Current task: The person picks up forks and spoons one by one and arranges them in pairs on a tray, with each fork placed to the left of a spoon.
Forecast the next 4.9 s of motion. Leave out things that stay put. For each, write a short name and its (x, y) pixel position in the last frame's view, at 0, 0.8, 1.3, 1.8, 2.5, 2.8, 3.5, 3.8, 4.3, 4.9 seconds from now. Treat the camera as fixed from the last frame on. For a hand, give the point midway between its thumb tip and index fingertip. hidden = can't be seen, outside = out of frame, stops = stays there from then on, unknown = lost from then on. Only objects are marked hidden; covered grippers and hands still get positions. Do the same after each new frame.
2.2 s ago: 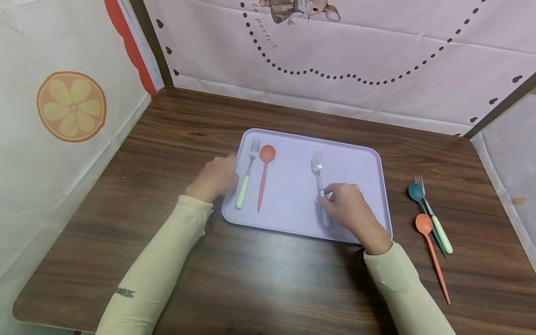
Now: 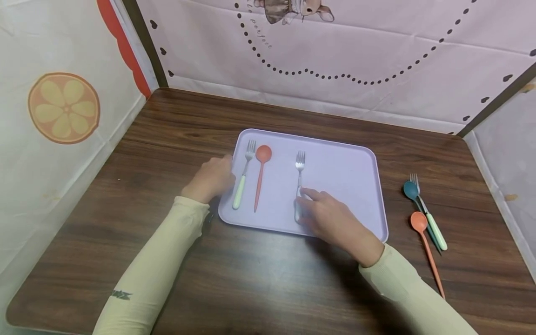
right hand: (287, 209) (285, 208) (292, 211) (307, 213) (315, 212) (323, 210) (335, 208) (341, 206) (348, 206) (362, 207)

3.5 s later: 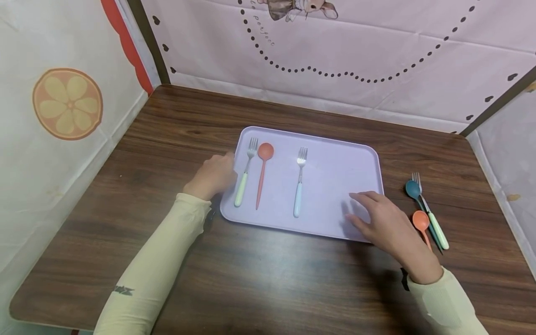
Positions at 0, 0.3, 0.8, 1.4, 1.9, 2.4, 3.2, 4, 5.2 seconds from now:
right hand: (337, 206) (343, 205) (350, 204) (364, 206) (372, 206) (382, 203) (398, 201) (408, 207) (409, 212)

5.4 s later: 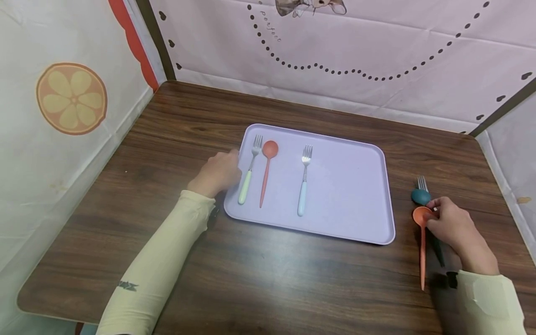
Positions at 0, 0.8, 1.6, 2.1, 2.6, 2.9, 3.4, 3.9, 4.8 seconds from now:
teal spoon: (431, 224) (432, 220) (428, 214) (416, 206) (414, 205) (414, 201) (405, 200) (391, 200) (383, 200)
right hand: (416, 213) (413, 211) (408, 202) (403, 199) (397, 196) (397, 195) (390, 196) (380, 199) (371, 199)

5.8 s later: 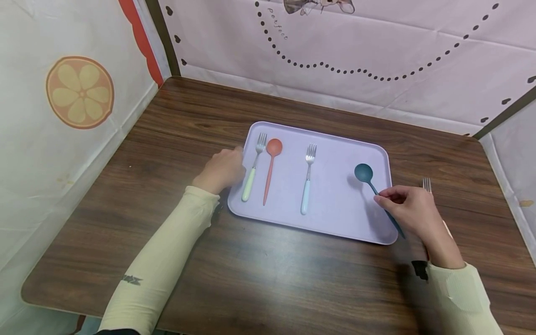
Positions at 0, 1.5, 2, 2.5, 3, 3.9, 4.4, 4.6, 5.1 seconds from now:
teal spoon: (382, 200) (360, 199) (354, 200) (350, 198) (344, 199) (335, 200) (329, 196) (328, 195) (326, 191)
right hand: (365, 198) (344, 197) (339, 197) (336, 196) (330, 198) (329, 216) (317, 208) (316, 206) (312, 206)

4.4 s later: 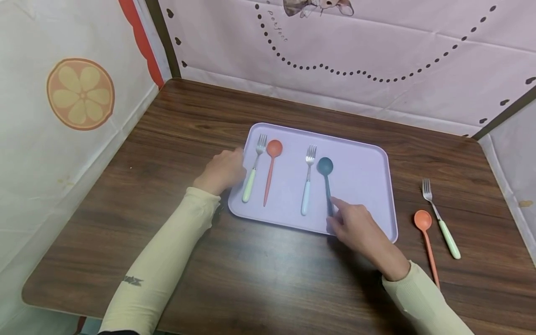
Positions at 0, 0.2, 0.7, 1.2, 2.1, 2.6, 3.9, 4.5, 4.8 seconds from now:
teal spoon: (329, 196) (328, 195) (326, 191) (326, 190) (327, 187) stops
right hand: (317, 209) (316, 207) (312, 207) (317, 213) (315, 207) (314, 206) (333, 209) (347, 208) (356, 207)

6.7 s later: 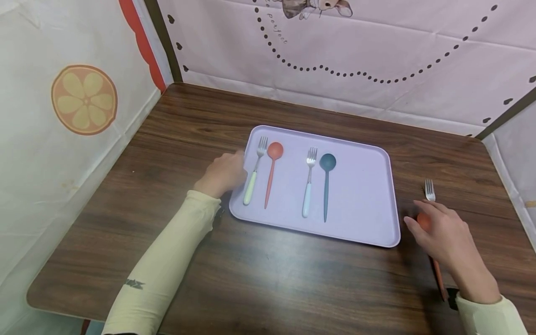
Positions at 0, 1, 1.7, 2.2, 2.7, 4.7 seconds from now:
fork with light green handle: (431, 195) (431, 195) (440, 219) (440, 219) (438, 219) (424, 211)
right hand: (399, 210) (413, 215) (426, 224) (435, 228) (435, 230) (420, 220)

